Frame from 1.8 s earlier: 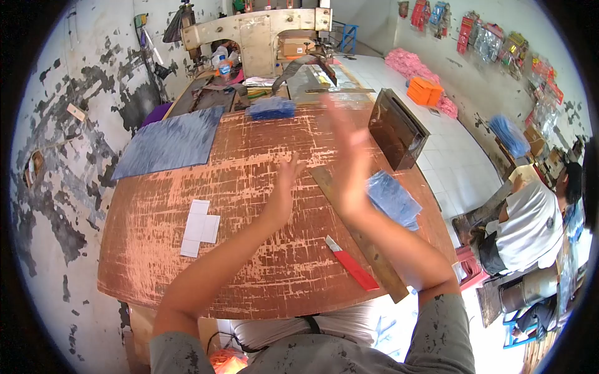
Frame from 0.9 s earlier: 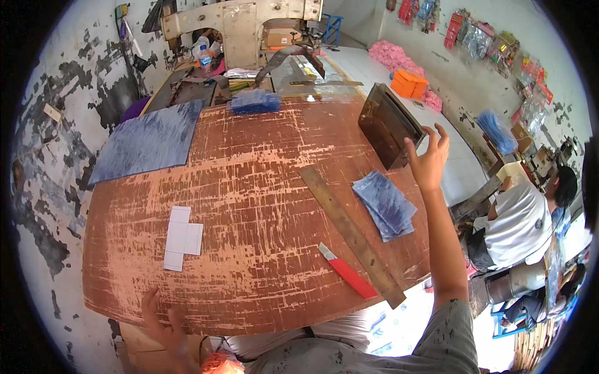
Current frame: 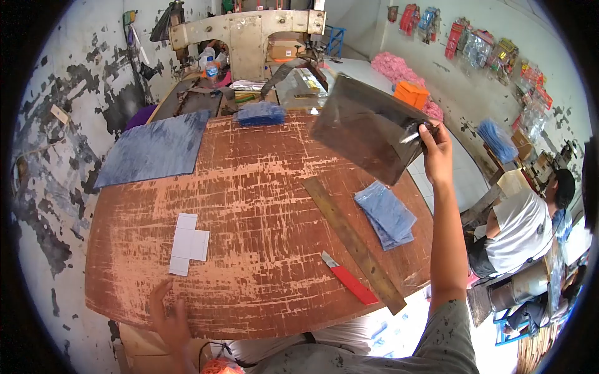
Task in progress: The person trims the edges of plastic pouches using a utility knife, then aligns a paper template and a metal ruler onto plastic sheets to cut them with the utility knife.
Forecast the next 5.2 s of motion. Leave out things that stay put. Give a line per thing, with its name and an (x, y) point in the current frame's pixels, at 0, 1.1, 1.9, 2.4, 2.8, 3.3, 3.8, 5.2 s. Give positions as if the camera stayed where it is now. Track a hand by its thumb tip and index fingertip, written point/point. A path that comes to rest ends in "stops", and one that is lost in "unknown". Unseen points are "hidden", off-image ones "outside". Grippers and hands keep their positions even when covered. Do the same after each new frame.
dark translucent plastic pouch: (370, 128) (261, 180) (279, 212) (287, 225) (283, 237) (288, 233) (275, 205) (291, 176)
left hand: (178, 302)/(167, 285) (214, 165)/(211, 154) (247, 188)/(238, 175) (298, 194)/(280, 169) (275, 191)/(274, 190) (295, 207)/(278, 195) (270, 164)/(269, 163) (235, 127)/(256, 149)
right hand: (420, 127)/(420, 122) (317, 144)/(321, 133) (307, 142)/(307, 141) (299, 157)/(302, 156) (297, 163)/(297, 160) (294, 166)/(294, 161) (305, 177)/(297, 117) (332, 127)/(332, 100)

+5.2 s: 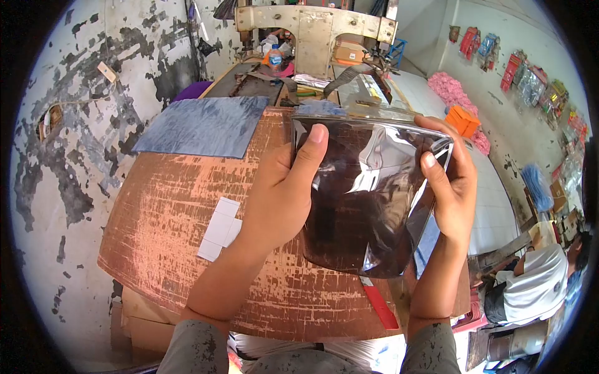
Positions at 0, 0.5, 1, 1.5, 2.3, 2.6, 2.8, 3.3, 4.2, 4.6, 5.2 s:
dark translucent plastic pouch: (368, 194) (369, 199) (369, 198) (365, 198) (362, 198) (361, 197) (359, 192) (355, 218) (358, 227) stops
left hand: (328, 131)/(341, 159) (330, 157)/(347, 161) (343, 163)/(342, 160) (341, 162)/(336, 162) (345, 161)/(337, 150) (339, 165)/(339, 155) (342, 150)/(344, 140) (371, 185)/(359, 180) (374, 197)/(370, 187) stops
right hand: (422, 155)/(423, 125) (426, 152)/(425, 122) (433, 156)/(430, 125) (426, 152)/(422, 124) (422, 156)/(419, 130) (421, 156)/(419, 129) (420, 154)/(418, 128) (383, 181)/(382, 156) (388, 186)/(390, 173) (389, 189)/(390, 174) (391, 194)/(393, 178)

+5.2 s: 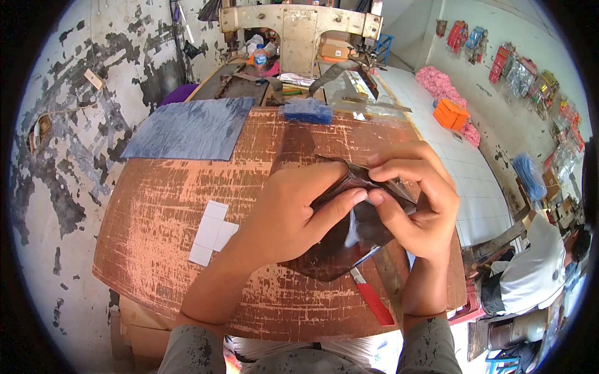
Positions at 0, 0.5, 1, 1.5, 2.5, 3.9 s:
dark translucent plastic pouch: (343, 224) (356, 181) (345, 186) (342, 183) (302, 181) (282, 271)
red utility knife: (372, 298) (372, 298) (372, 298) (372, 298) (372, 298) (375, 286)
left hand: (358, 195)/(351, 187) (322, 210)/(332, 200) (353, 218)/(365, 194) (351, 208)/(361, 188) (293, 129)/(278, 119) (334, 318)/(322, 303)
right hand: (375, 191)/(377, 175) (369, 221)/(371, 219) (366, 228)/(372, 232) (366, 225)/(376, 223) (414, 145)/(417, 120) (372, 305)/(379, 286)

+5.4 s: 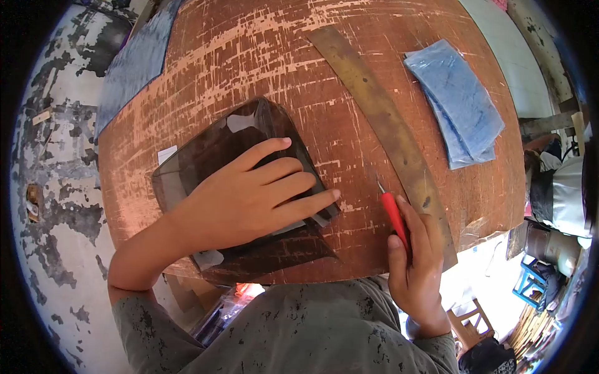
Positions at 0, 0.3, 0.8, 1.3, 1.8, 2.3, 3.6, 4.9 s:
dark translucent plastic pouch: (245, 182) (243, 183) (241, 180) (240, 180) (242, 179) (242, 180) (254, 179) (254, 174)
red utility knife: (394, 215) (393, 226) (355, 238) (350, 240) (349, 242) (349, 242) (342, 250) (345, 252)
right hand: (393, 239)/(404, 199) (388, 250)/(399, 207) (350, 270)/(361, 222) (342, 274)/(354, 227) (341, 274)/(354, 229) (340, 273)/(353, 227) (342, 278)/(349, 232) (339, 277)/(349, 233)

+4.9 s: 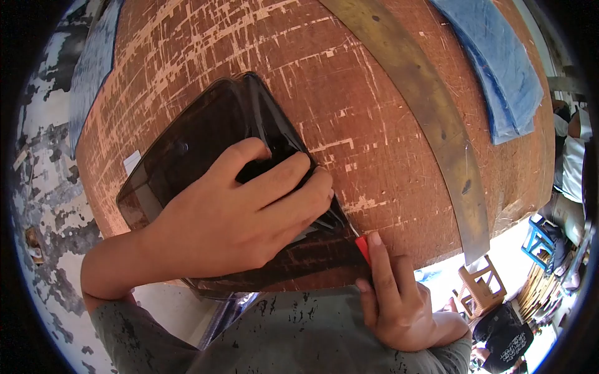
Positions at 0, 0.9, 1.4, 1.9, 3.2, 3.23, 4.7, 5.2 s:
dark translucent plastic pouch: (229, 176) (231, 178) (165, 224) hidden outside outside hidden hidden
red utility knife: (364, 249) (367, 253) (417, 209) (419, 255) stops
left hand: (291, 217)/(315, 192) (285, 218)/(314, 191) (220, 264)/(241, 255) unknown
right hand: (360, 285)/(371, 236) (368, 286)/(382, 239) (417, 247)/(437, 199) unknown

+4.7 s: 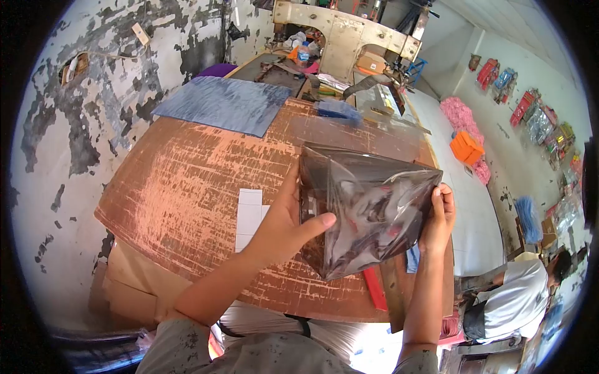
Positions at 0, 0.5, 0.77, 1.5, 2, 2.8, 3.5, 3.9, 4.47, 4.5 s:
dark translucent plastic pouch: (365, 208) (370, 208) (376, 205) (381, 207) (375, 204) (368, 195) (361, 211) (352, 214) (344, 221) (344, 222)
left hand: (334, 218)/(307, 158) (354, 231)/(329, 159) (341, 219)/(320, 159) (339, 222)/(325, 155) (329, 187)/(337, 166) (297, 164)/(300, 154) (288, 172)/(290, 176) (280, 165)/(287, 170) (267, 168)/(282, 172) (267, 168)/(283, 171)
right hand: (435, 189)/(435, 187) (432, 191)/(430, 189) (445, 194)/(444, 190) (457, 199)/(456, 197) (444, 193)/(439, 181) (433, 214)/(431, 181) (428, 211)/(436, 187) (426, 221)/(432, 190) (419, 211)/(422, 190) (419, 210)/(422, 190)

